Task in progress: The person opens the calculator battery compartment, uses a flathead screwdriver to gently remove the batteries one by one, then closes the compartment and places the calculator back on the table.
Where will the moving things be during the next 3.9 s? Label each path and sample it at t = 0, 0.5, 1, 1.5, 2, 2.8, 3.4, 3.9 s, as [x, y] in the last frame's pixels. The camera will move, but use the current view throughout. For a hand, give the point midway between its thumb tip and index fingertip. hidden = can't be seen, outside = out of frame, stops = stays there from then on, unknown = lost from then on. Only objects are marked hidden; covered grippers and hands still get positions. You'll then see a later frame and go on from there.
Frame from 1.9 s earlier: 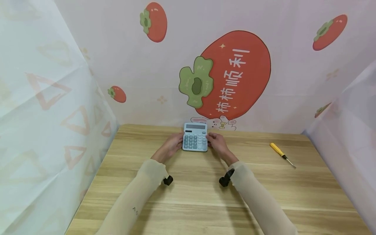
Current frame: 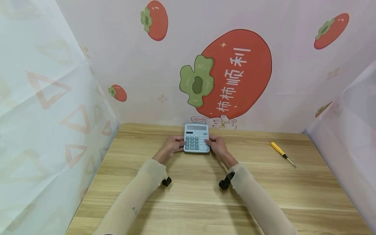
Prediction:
light blue calculator: [197, 138] [197, 141] [197, 148] [198, 153] [198, 154] stops
left hand: [183, 140] [183, 144] [183, 151] [183, 156] [184, 158] [184, 160] stops
right hand: [202, 138] [203, 141] [204, 148] [205, 154] [206, 156] [206, 159] [207, 157] [209, 150]

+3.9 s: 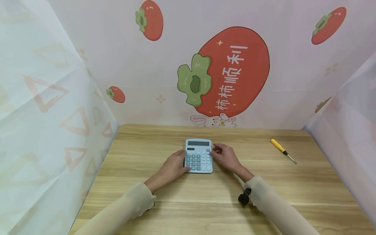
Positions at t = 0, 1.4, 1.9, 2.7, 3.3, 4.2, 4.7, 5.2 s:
light blue calculator: [199, 155] [199, 156] [200, 156] [199, 155] [200, 153] [201, 147] [201, 143] [200, 144]
left hand: [185, 161] [191, 167] [191, 167] [190, 166] [188, 160] [186, 153] [189, 150] [190, 150]
right hand: [209, 149] [204, 141] [202, 142] [202, 141] [204, 141] [206, 135] [206, 132] [207, 131]

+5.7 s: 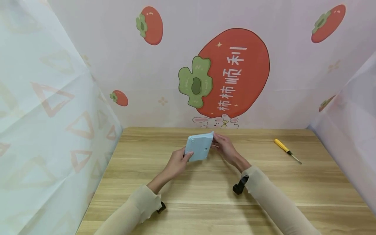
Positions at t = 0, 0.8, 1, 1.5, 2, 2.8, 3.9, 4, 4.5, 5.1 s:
light blue calculator: [199, 147] [198, 148] [199, 149] [202, 152] [205, 155] [206, 160] [204, 164] stops
light blue battery cover: hidden [208, 145] [209, 145] [210, 146] [211, 148] [209, 152] [203, 154] stops
left hand: [191, 151] [191, 153] [190, 154] [189, 154] [190, 159] [194, 168] [190, 171] stops
right hand: [208, 135] [209, 138] [209, 138] [209, 138] [207, 139] [202, 143] [194, 147] stops

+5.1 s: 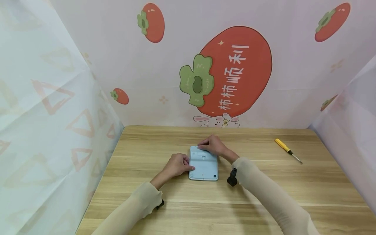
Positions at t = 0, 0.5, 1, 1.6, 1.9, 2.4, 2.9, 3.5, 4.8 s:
left hand: [189, 168] [189, 168] [189, 168] [189, 168] [189, 167] [189, 162] [193, 159] [196, 162] [197, 163]
right hand: [195, 148] [196, 148] [195, 149] [195, 150] [195, 150] [196, 149] [199, 149] [200, 151] [200, 158]

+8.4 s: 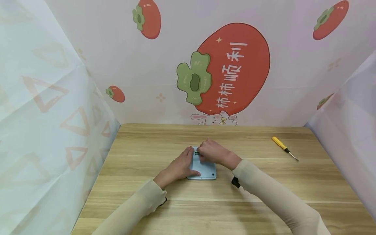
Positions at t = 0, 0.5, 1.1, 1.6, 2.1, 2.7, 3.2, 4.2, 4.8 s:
light blue battery cover: [198, 151] [198, 150] [198, 150] [198, 149] [198, 149] [199, 148] [202, 145] [208, 143] [214, 143]
right hand: [197, 156] [196, 155] [196, 154] [196, 154] [195, 153] [196, 151] [199, 144] [205, 140] [211, 139]

